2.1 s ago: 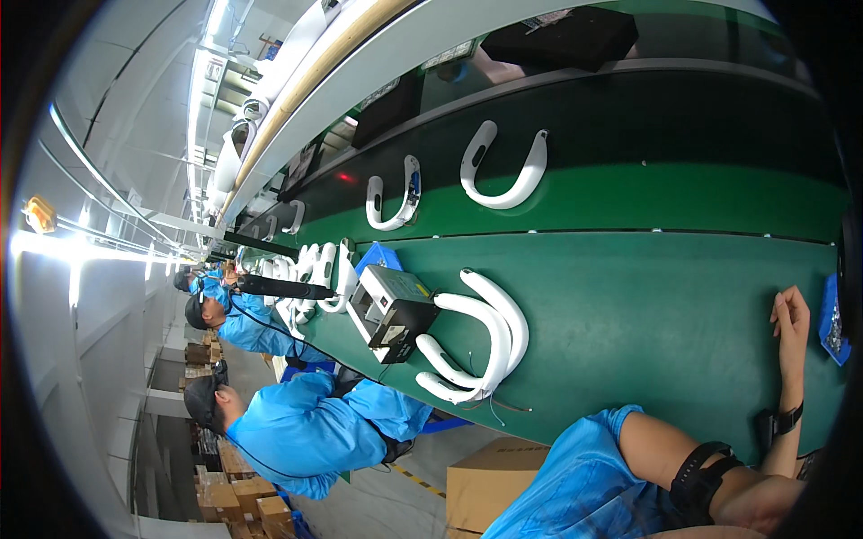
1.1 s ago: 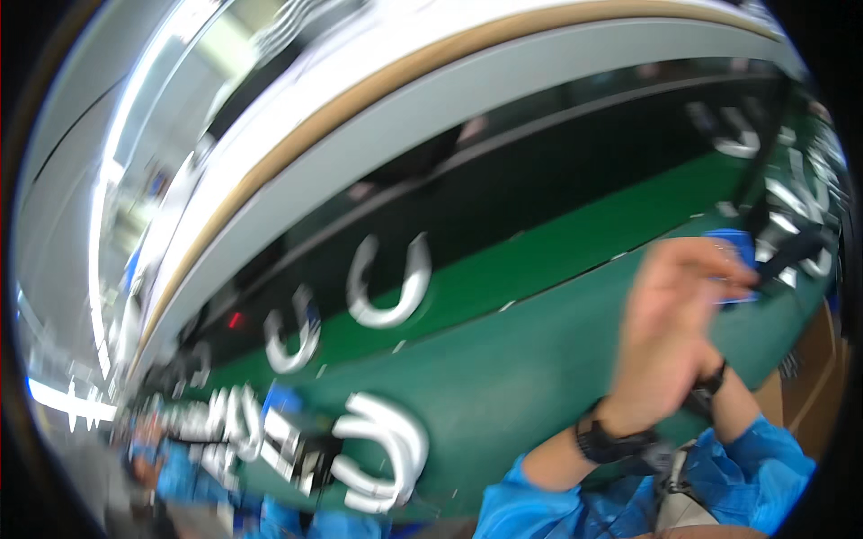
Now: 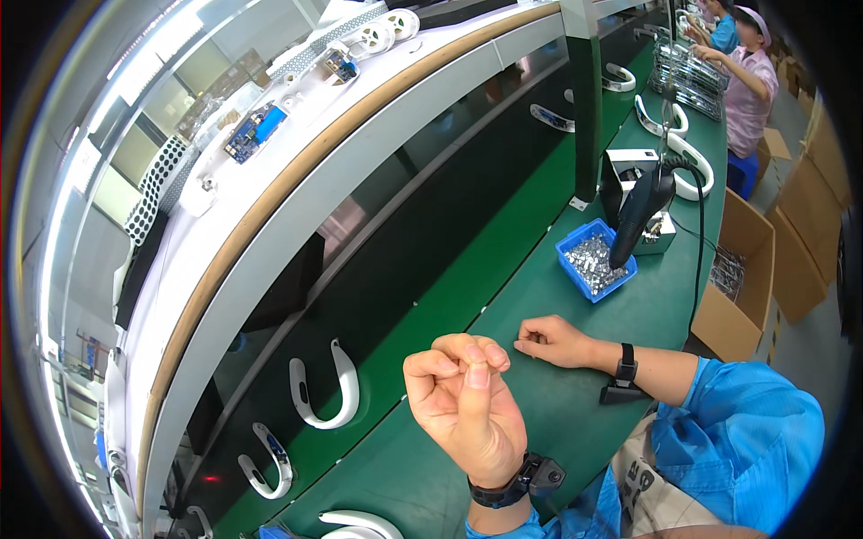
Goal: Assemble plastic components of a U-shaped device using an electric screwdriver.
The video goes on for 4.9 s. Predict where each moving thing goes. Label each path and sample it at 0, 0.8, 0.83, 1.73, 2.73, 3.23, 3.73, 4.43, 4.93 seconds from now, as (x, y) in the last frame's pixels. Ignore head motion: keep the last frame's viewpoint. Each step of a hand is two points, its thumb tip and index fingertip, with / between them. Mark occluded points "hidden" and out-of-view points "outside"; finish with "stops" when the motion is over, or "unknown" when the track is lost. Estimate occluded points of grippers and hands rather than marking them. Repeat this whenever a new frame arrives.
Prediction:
white U-shaped device with exposed circuit board: (275, 492) (275, 492) (275, 492) (275, 492) (321, 447) (286, 397) (485, 388) (595, 334) (603, 329)
left hand: (481, 364)/(451, 366) (486, 367)/(451, 365) (487, 366)/(452, 364) (555, 349)/(542, 338) (294, 449)/(307, 449) (265, 411)/(274, 397) (431, 391)/(418, 371) (531, 362)/(517, 338) (537, 360)/(524, 333)
right hand: (517, 346)/(528, 347) (519, 344)/(529, 346) (519, 344)/(529, 346) (532, 335)/(532, 342) (557, 391)/(555, 390) (561, 387)/(557, 386) (609, 270)/(604, 260) (607, 279)/(603, 276) (615, 272)/(616, 268)

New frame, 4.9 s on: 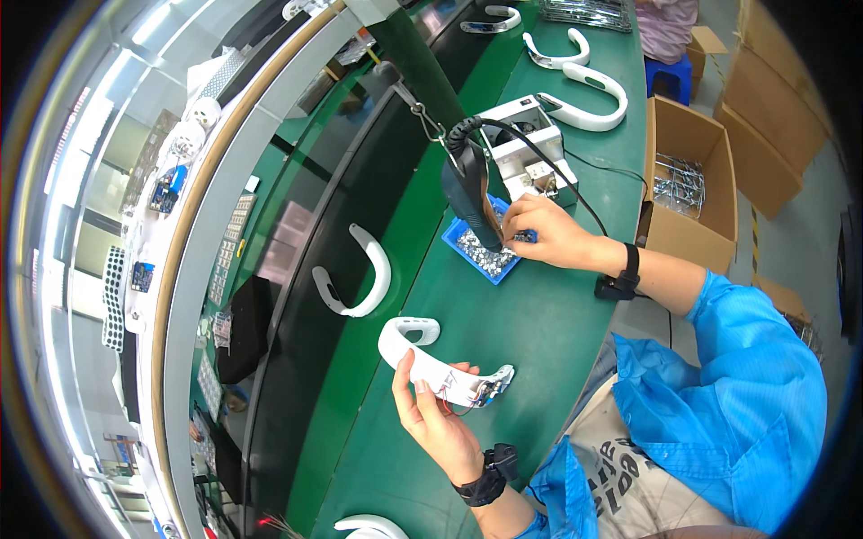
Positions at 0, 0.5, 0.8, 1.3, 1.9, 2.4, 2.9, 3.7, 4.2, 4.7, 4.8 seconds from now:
white U-shaped device with exposed circuit board: (431, 372) (436, 362) (430, 359) (427, 364) (423, 376) (429, 372) (430, 367) (437, 367) (416, 366) (483, 399) (484, 397)
dark electric screwdriver: (468, 189) (468, 189) (468, 189) (468, 189) (468, 189) (485, 189) (532, 132) (573, 258) (438, 319) (381, 378) (383, 380)
small metal clip: (507, 245) (494, 347) (459, 375) (453, 385) hidden hidden hidden hidden hidden hidden hidden
left hand: (419, 377)/(410, 349) (437, 377)/(414, 342) (452, 381)/(414, 347) (455, 387)/(404, 353) (444, 382)/(403, 356) (446, 380)/(404, 352) (435, 378)/(398, 352) (453, 381)/(415, 356) (450, 379)/(433, 364) (462, 378)/(458, 374) (464, 377)/(456, 369)
right hand: (513, 249)/(514, 244) (499, 343)/(500, 347) (469, 370)/(471, 368) (458, 382)/(471, 376) (521, 295)/(524, 266) (465, 209)/(450, 181) (561, 116)/(508, 128) (669, 187)/(451, 319) (495, 291)/(367, 377) (404, 401)/(365, 410) (414, 404)/(368, 405)

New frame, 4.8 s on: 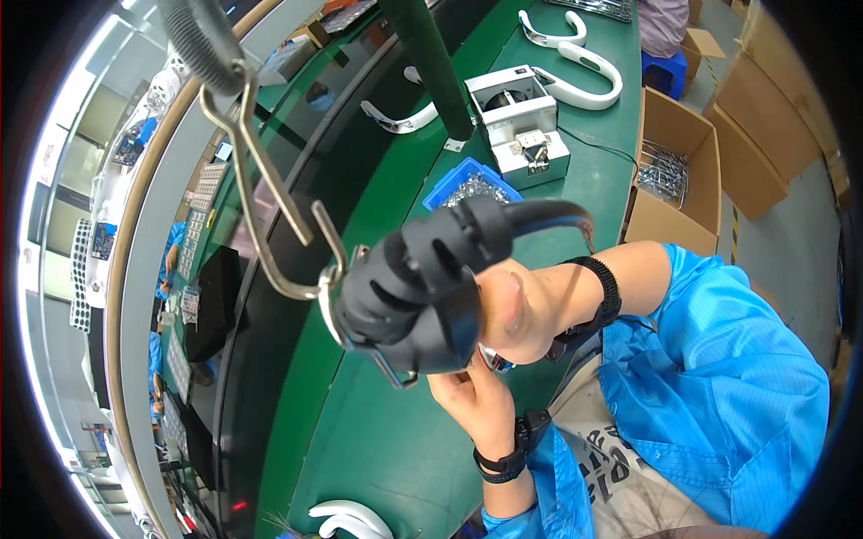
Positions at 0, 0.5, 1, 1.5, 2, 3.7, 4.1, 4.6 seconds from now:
white U-shaped device with exposed circuit board: (494, 360) (438, 335) (443, 322) (441, 322) (438, 313) (386, 339) (379, 331) (384, 318)
dark electric screwdriver: (415, 307) (579, 98) (533, 89) (570, 109) (576, 209) (467, 161) stops
left hand: (467, 340)/(458, 331) (457, 348)/(408, 318) (475, 350)/(412, 303) (482, 343)/(415, 307) (484, 335)/(420, 303) (374, 377)/(357, 320) (378, 365)/(356, 320) (414, 327)/(367, 305)
right hand: (535, 280)/(387, 349) (665, 73)/(515, 115) (568, 63)/(509, 94) (649, 62)/(542, 100) (692, 179)/(494, 254) (523, 230)/(533, 184) (438, 374)/(440, 359) (452, 356)/(446, 349)

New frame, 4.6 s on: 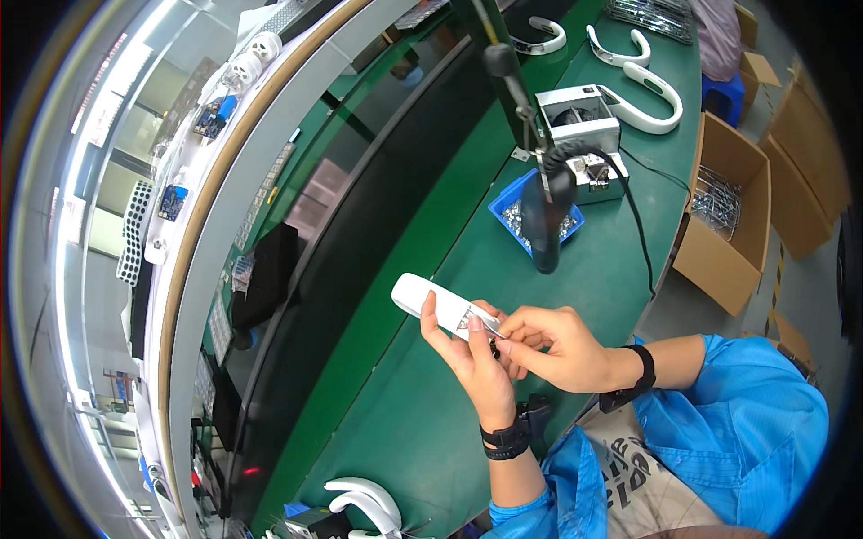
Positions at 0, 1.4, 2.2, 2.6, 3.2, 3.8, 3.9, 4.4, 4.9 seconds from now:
white U-shaped device with exposed circuit board: (445, 309) (440, 311) (441, 313) (446, 310) (440, 330) (406, 250) (421, 247) (520, 133) (520, 133)
left hand: (472, 320)/(430, 296) (461, 336)/(434, 300) (469, 337)/(426, 305) (481, 333)/(430, 303) (440, 349)/(416, 317) (380, 303)/(354, 280) (382, 305)/(360, 287) (467, 330)/(472, 321) (471, 331)/(476, 321)
right hand: (503, 352)/(498, 345) (504, 329)/(497, 323) (520, 337)/(498, 335) (512, 341)/(502, 332) (533, 323)/(516, 316) (535, 326)/(529, 323) (536, 325)/(529, 321) (547, 243)/(538, 232) (542, 233)/(542, 230)

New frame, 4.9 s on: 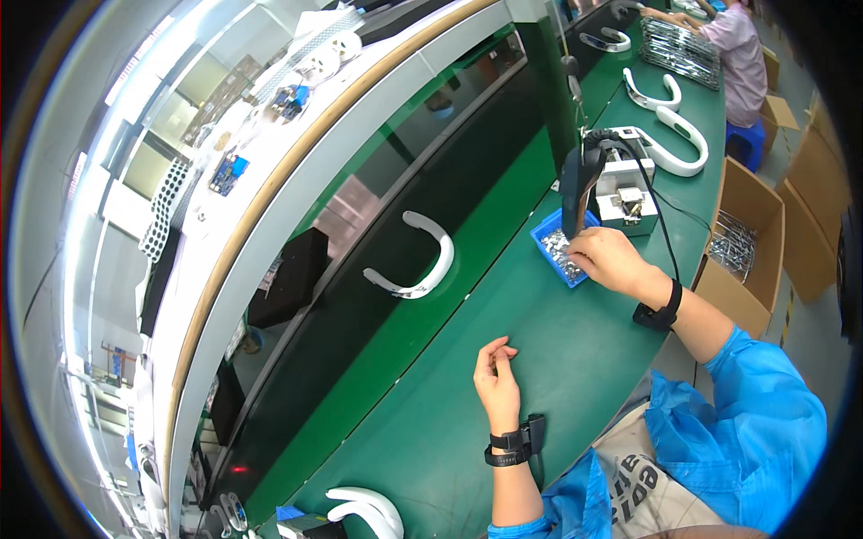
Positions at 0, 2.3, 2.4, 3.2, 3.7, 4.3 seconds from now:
left hand: (502, 348)/(507, 340) (453, 358)/(461, 358) (452, 357)/(460, 357) (425, 365)/(425, 366) (413, 378)/(409, 382) (411, 388)/(404, 400)
right hand: (577, 261)/(578, 258) (468, 358)/(476, 363) stops

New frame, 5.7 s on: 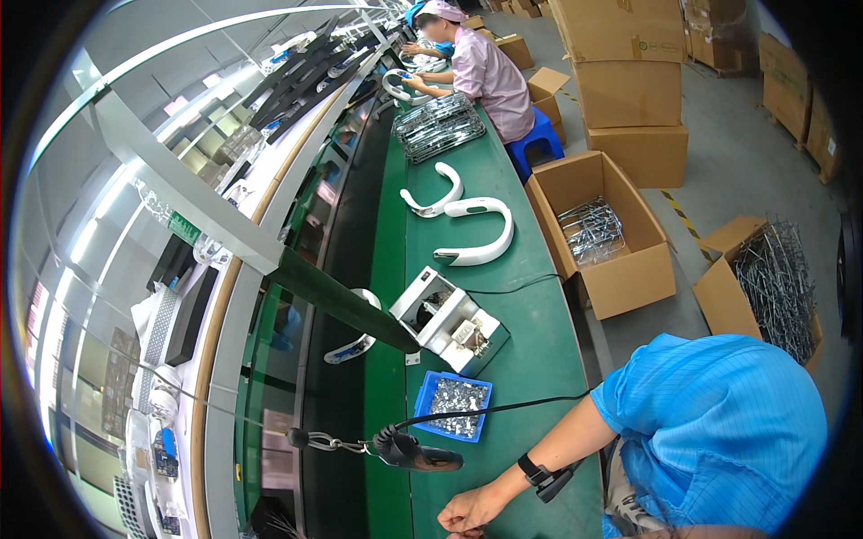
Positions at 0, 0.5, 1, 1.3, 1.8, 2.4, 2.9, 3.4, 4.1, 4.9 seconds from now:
left hand: outside outside outside outside outside outside outside outside/(533, 527) (507, 521)/(528, 502) (503, 496)/(513, 481)

